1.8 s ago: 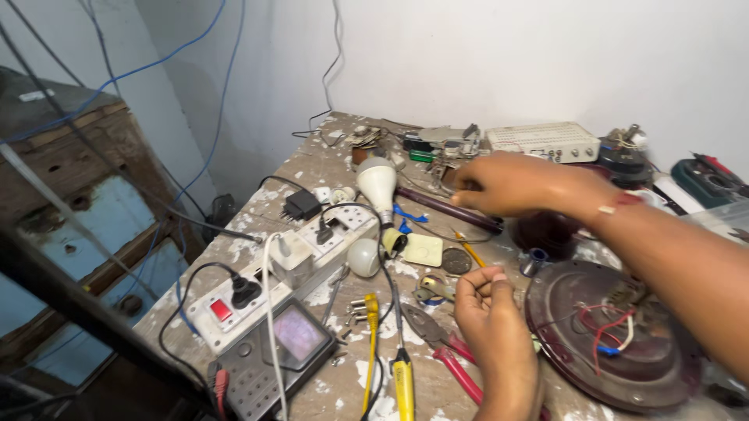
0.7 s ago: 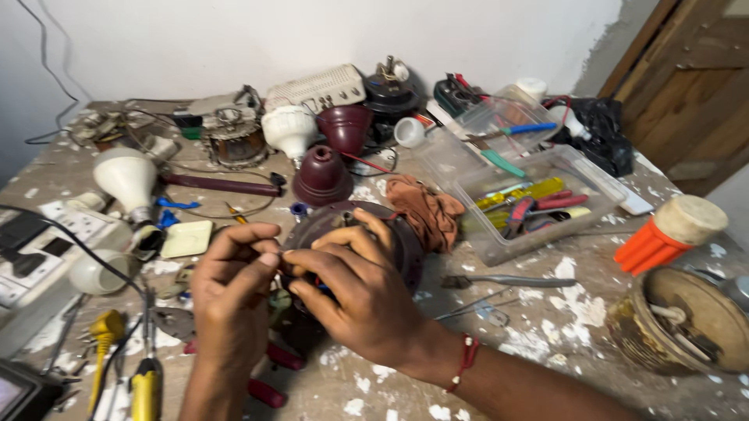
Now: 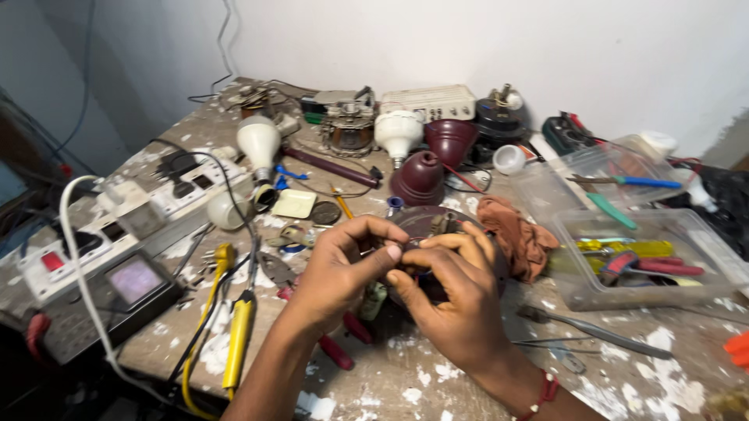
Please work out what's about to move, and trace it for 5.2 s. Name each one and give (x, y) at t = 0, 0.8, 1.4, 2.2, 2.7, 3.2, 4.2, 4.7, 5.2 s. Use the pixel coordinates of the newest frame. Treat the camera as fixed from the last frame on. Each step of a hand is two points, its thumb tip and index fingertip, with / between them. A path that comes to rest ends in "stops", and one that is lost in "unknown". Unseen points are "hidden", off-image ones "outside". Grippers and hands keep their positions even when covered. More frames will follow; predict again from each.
pale green capacitor with black leads: (373, 302) (366, 292) (361, 285) (363, 288) (365, 288) hidden hidden hidden hidden
left hand: (396, 250)/(401, 240) (373, 268)/(372, 239) (366, 261)/(371, 258) (372, 269)/(369, 256) (377, 267)/(373, 257) (369, 267)/(364, 270) (366, 266)/(365, 273) (375, 268)/(366, 275) (377, 263)/(365, 264)
right hand: (389, 277)/(403, 261) (378, 270)/(386, 258) (368, 269)/(383, 254) (375, 267)/(383, 254) (378, 267)/(390, 258) (378, 264)/(388, 255) (380, 265)/(391, 259) stops

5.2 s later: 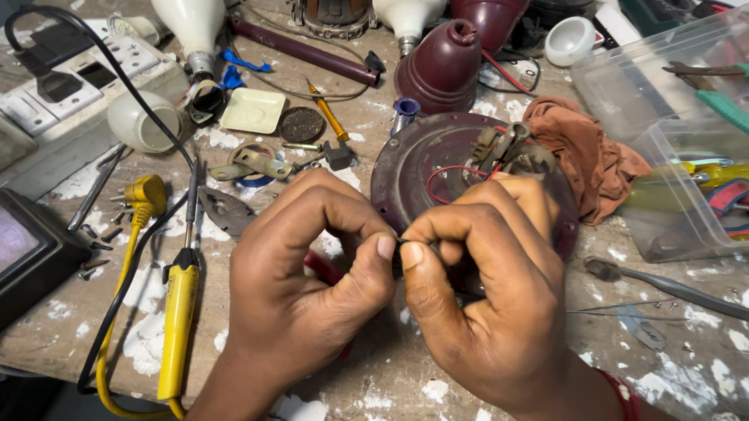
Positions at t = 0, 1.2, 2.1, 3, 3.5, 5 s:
pale green capacitor with black leads: hidden hidden (386, 300) (403, 302) (405, 304) (389, 299)
left hand: (393, 240)/(371, 241) (406, 246)/(383, 225) (383, 239)/(377, 231) (378, 248)/(372, 247) (366, 231)/(364, 247) (371, 231)/(380, 255)
right hand: (406, 242)/(422, 242) (425, 236)/(437, 230) (411, 241)/(427, 237) (414, 261)/(435, 250) (414, 264)/(429, 255) (412, 256)/(428, 241)

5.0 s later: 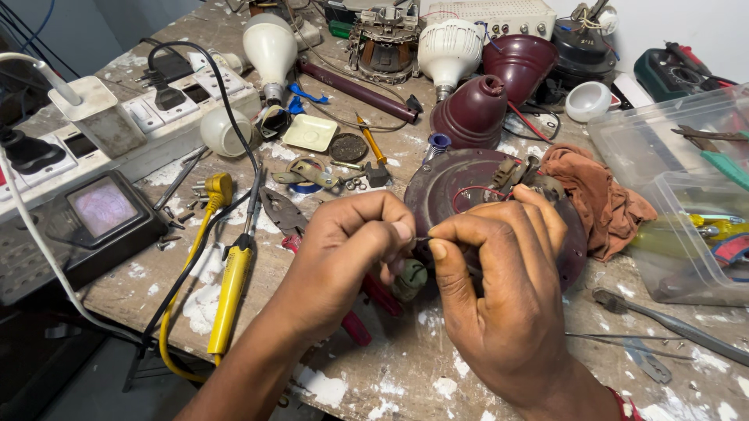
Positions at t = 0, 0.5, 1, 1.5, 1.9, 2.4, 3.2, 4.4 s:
pale green capacitor with black leads: (410, 278) (420, 279) (408, 278) (425, 289) (422, 287) (421, 284) (419, 288) (423, 296)
thin red motor wire: (481, 259) (481, 259) (481, 259) (481, 259) (481, 259) hidden hidden (496, 255)
left hand: (401, 225)/(405, 246) (416, 234)/(410, 216) (401, 227)/(402, 235) (421, 243)/(409, 234) (410, 248)/(419, 209) (420, 234)/(421, 194) (386, 199)/(381, 201) (418, 236)/(414, 197)
right hand: (432, 243)/(446, 231) (443, 233)/(460, 226) (434, 237)/(449, 230) (439, 235)/(453, 232) (443, 234)/(455, 235) (468, 232)/(477, 224) (461, 244)/(484, 203) (523, 271)/(510, 233)

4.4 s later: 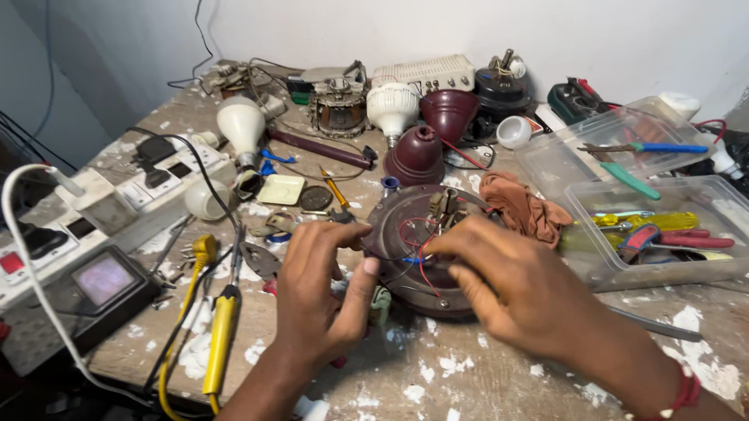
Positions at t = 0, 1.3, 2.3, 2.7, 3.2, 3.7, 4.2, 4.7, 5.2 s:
pale green capacitor with black leads: (379, 306) (466, 330) (456, 330) (447, 336) (449, 331) (448, 331) (451, 329) (449, 327) (435, 334)
thin red motor wire: (423, 264) (467, 241) (461, 239) (450, 243) (454, 242) (457, 241) (462, 244) (457, 237) (445, 239)
left hand: (370, 260)/(362, 230) (451, 273)/(454, 258) (460, 284)/(461, 268) (460, 286)/(458, 272) (453, 282)/(450, 269) (460, 292)/(458, 269) (459, 291)/(452, 270) (456, 283)/(450, 272) (457, 285)/(447, 275)
right hand: (456, 276)/(438, 248) (470, 270)/(474, 258) (472, 279)/(484, 263) (469, 295)/(474, 290) (474, 286)/(481, 259) (475, 288)/(475, 293) (474, 292)/(476, 281) (468, 278)/(475, 269) (475, 287)/(467, 303)

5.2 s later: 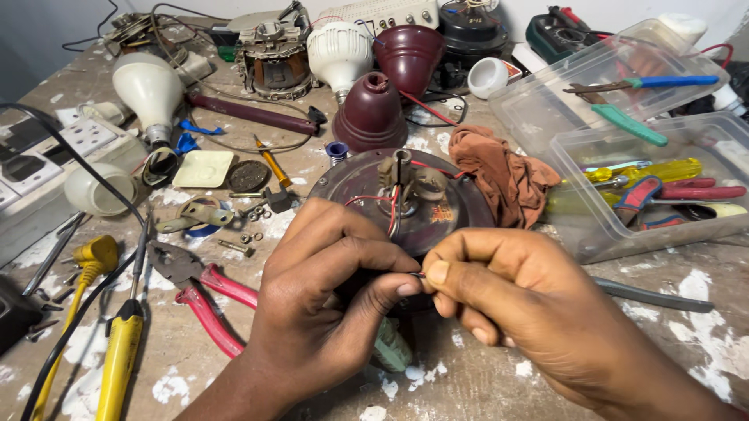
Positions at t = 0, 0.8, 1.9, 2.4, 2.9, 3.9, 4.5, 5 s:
left hand: (415, 280)/(400, 268) (409, 283)/(397, 272) (405, 284)/(392, 274) (413, 302)/(405, 281) (410, 282)/(398, 268) stops
right hand: (445, 274)/(436, 293) (428, 285)/(441, 263) (425, 280)/(439, 263) (460, 284)/(458, 304) (434, 284)/(441, 264) (426, 284)/(421, 286) (431, 277)/(441, 261) (457, 279)/(454, 294)

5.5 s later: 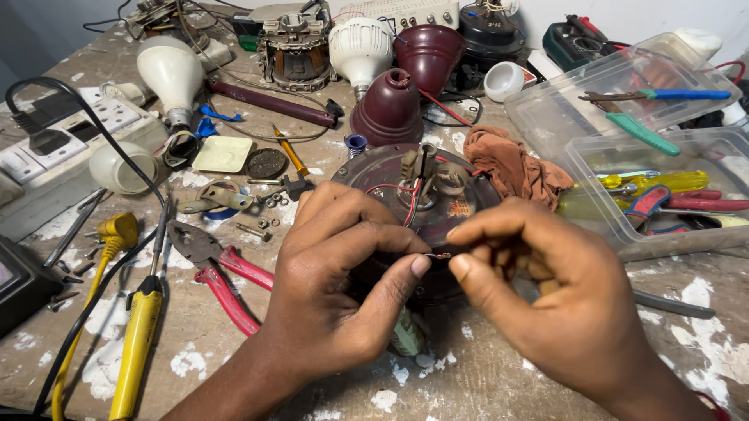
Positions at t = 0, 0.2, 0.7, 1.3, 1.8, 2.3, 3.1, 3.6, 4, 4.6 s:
left hand: (417, 263)/(413, 251) (418, 266)/(413, 254) (419, 270)/(415, 257) (412, 266)/(412, 253) (413, 250)/(405, 247) (429, 274)/(423, 257) (425, 260)/(414, 249) (431, 270)/(426, 250) (427, 279)/(416, 250) (413, 261)/(399, 251)
right hand: (465, 270)/(464, 244) (455, 270)/(457, 247) (454, 263)/(446, 271) (448, 273)/(440, 260) (437, 262)/(433, 257) (452, 274)/(449, 289) (448, 271)/(452, 258) (463, 263)/(459, 273) (448, 276)/(455, 271) (449, 268)/(445, 253)

